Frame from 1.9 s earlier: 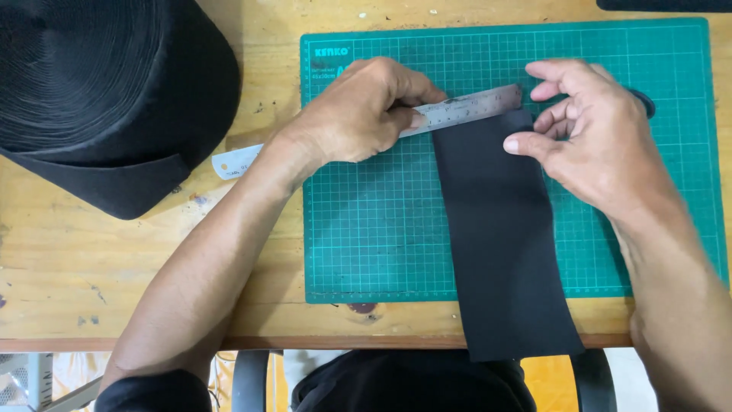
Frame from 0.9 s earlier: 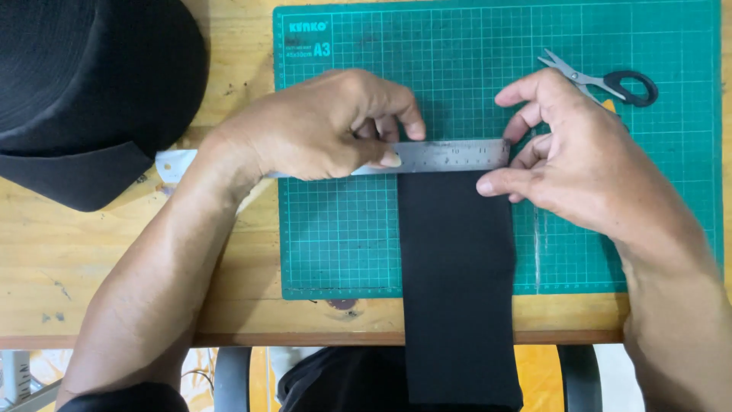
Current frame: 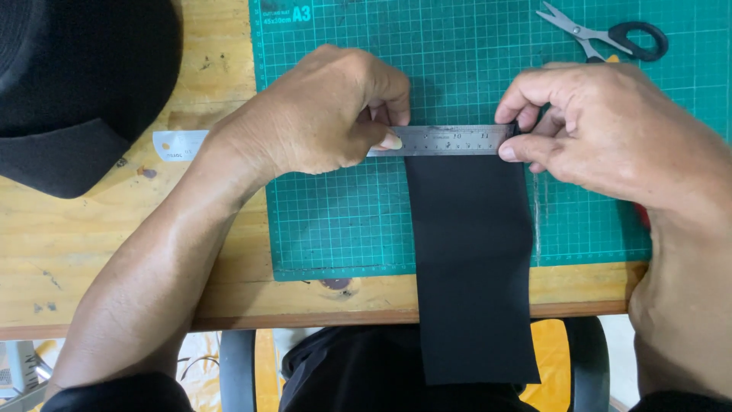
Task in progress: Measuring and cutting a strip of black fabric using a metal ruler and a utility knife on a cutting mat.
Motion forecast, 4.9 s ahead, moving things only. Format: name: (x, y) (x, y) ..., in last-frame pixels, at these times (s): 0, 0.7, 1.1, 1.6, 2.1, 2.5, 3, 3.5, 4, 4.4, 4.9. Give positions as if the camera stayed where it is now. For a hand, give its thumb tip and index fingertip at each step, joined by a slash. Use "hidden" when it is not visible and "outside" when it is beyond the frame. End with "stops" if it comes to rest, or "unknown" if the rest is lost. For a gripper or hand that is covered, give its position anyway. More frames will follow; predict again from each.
metal ruler: (337, 143) (339, 144) (347, 122) (333, 118) (325, 121) (328, 120) (332, 121) stops
left hand: (392, 137)/(394, 138) (383, 125)/(387, 137) (394, 112)/(399, 109) (393, 107)/(398, 108) (388, 107)/(392, 115) (389, 106)/(393, 115) (389, 105)/(396, 116) (390, 105)/(396, 115) (387, 105)/(395, 114) stops
right hand: (503, 155)/(502, 137) (502, 162)/(504, 114) (502, 165)/(516, 108) (503, 162)/(511, 88) (503, 162)/(503, 102) (504, 163)/(504, 102) (503, 162)/(507, 102) (505, 159)/(507, 96) (506, 160)/(508, 98) (503, 163)/(505, 103) (508, 162)/(505, 85)

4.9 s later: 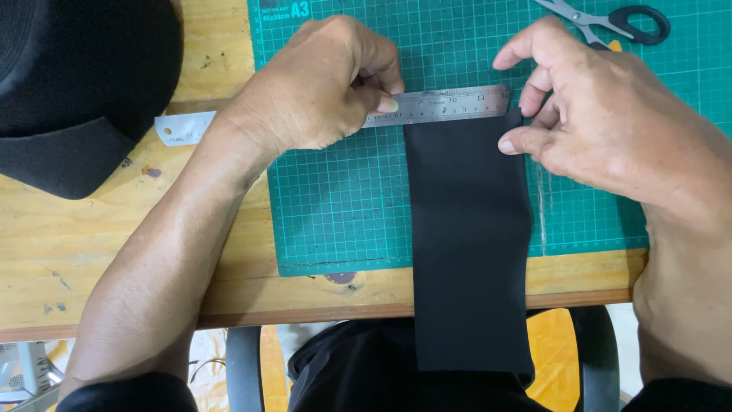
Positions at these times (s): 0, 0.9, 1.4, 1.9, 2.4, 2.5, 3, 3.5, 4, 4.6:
red utility knife: hidden hidden hidden hidden hidden hidden hidden hidden (643, 161) (629, 155)
left hand: (382, 98)/(391, 109) (369, 99)/(384, 101) (373, 107)/(374, 94) (384, 105)/(419, 106) (409, 111)/(409, 123) (407, 109)/(408, 123) (420, 99)/(397, 132) (467, 28)/(476, 103) (483, 105)/(440, 147) (482, 112)/(457, 147)
right hand: (508, 151)/(503, 74) (509, 148)/(483, 106) (508, 147)/(484, 108) (505, 150)/(481, 107) (508, 145)/(483, 103) (527, 115)/(502, 89) (500, 126)/(488, 109) (548, 129)/(488, 122) (613, 70)/(598, 76) (597, 158)/(616, 115)

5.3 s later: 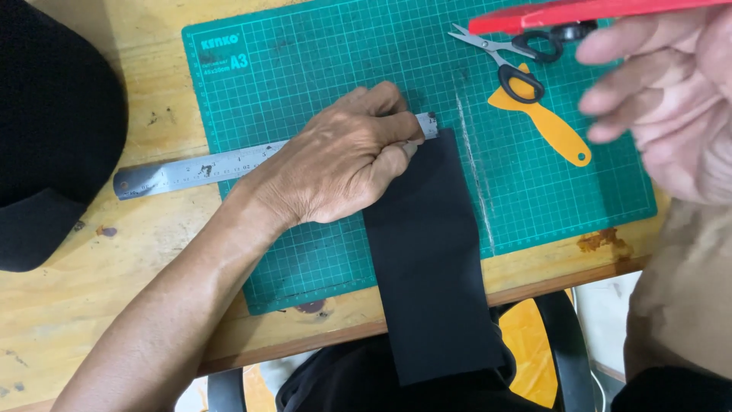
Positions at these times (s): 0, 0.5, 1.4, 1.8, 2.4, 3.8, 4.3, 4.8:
red utility knife: (583, 11) (532, 13) (465, 44) (454, 51) (450, 52) (458, 56) stops
left hand: (413, 147)/(412, 164) (414, 150)/(422, 158) (417, 171)/(427, 149) stops
right hand: outside/(644, 32) outside (440, 85)/(440, 56) (434, 96)/(431, 55) (431, 100)/(436, 65) (433, 103)/(440, 61) (432, 112)/(436, 64) (432, 117)/(438, 69)

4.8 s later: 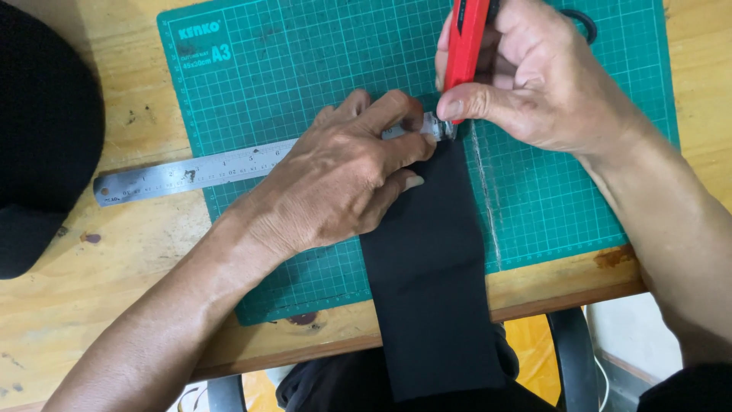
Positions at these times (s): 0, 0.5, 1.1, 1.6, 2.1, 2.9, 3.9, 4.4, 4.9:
metal ruler: (271, 158) (274, 157) (270, 158) (269, 159) (269, 158) (233, 124) (215, 179) (207, 166) (358, 199)
black fabric strip: (424, 268) (424, 268) (424, 268) (424, 268) (424, 266) (372, 195) (358, 187) (352, 178) (352, 178)
left hand: (414, 175)/(427, 153) (417, 179)/(427, 156) (414, 177)/(429, 151) (415, 176)/(427, 153) (416, 173)/(427, 149) (250, 66)/(222, 25) (206, 113)/(129, 78) (211, 129)/(122, 87) (352, 170)/(333, 120)
right hand: (437, 114)/(446, 57) (432, 106)/(448, 60) (443, 79)/outside (456, 150)/(454, 119) (456, 143)/(460, 137) (401, 39)/(398, 39) (389, 247)/(396, 190) (386, 246)/(395, 193) (402, 239)/(397, 188)

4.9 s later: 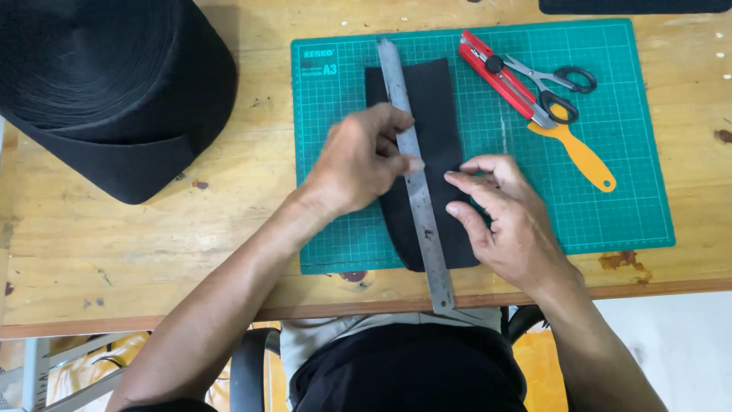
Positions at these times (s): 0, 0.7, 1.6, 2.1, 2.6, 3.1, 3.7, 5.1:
metal ruler: (416, 180) (433, 184) (424, 177) (423, 177) (425, 176) (425, 176) (429, 180) (431, 172)
left hand: (417, 156)/(408, 120) (432, 180)/(419, 101) (425, 173)/(420, 86) (424, 177)/(414, 91) (428, 177)/(417, 95) (434, 213)/(417, 98) (442, 228)/(420, 104) (440, 217)/(422, 100)
right hand: (449, 208)/(448, 173) (447, 260)/(447, 190) (445, 236)/(444, 182) (433, 64)/(430, 45) (434, 63)/(429, 43) (454, 212)/(449, 195) (462, 243)/(462, 238) (442, 91)/(440, 79)

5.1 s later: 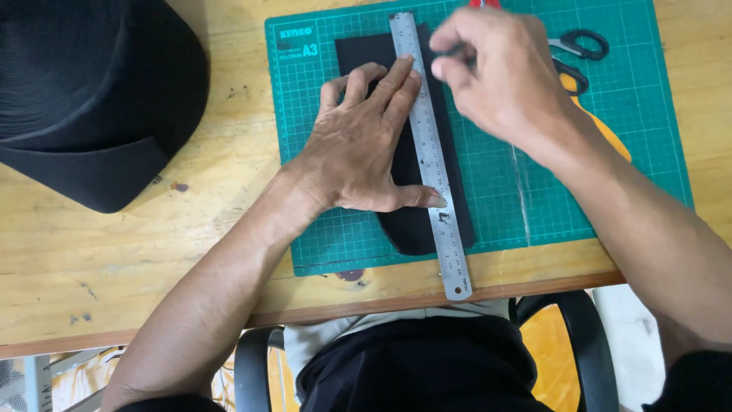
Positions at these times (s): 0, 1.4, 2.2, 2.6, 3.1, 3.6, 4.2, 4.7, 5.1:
red utility knife: (485, 5) (485, 5) (485, 5) (485, 5) (494, 34) (501, 58) (550, 21) (481, 111) (461, 99)
left hand: (441, 203)/(416, 74) (440, 210)/(417, 75) (441, 219)/(417, 81) (446, 219)/(421, 72) (445, 218)/(419, 72) (447, 213)/(418, 76) (446, 205)/(420, 81) (440, 189)/(417, 91) (441, 198)/(419, 95)
right hand: (438, 61)/(434, 48) (441, 129)/(441, 119) (465, 234)/(462, 232) (466, 240)/(465, 233) (433, 29)/(435, 20) (535, 42)/(478, 25) (546, 35)/(556, 30) (465, 122)/(468, 52) (443, 104)/(449, 46)

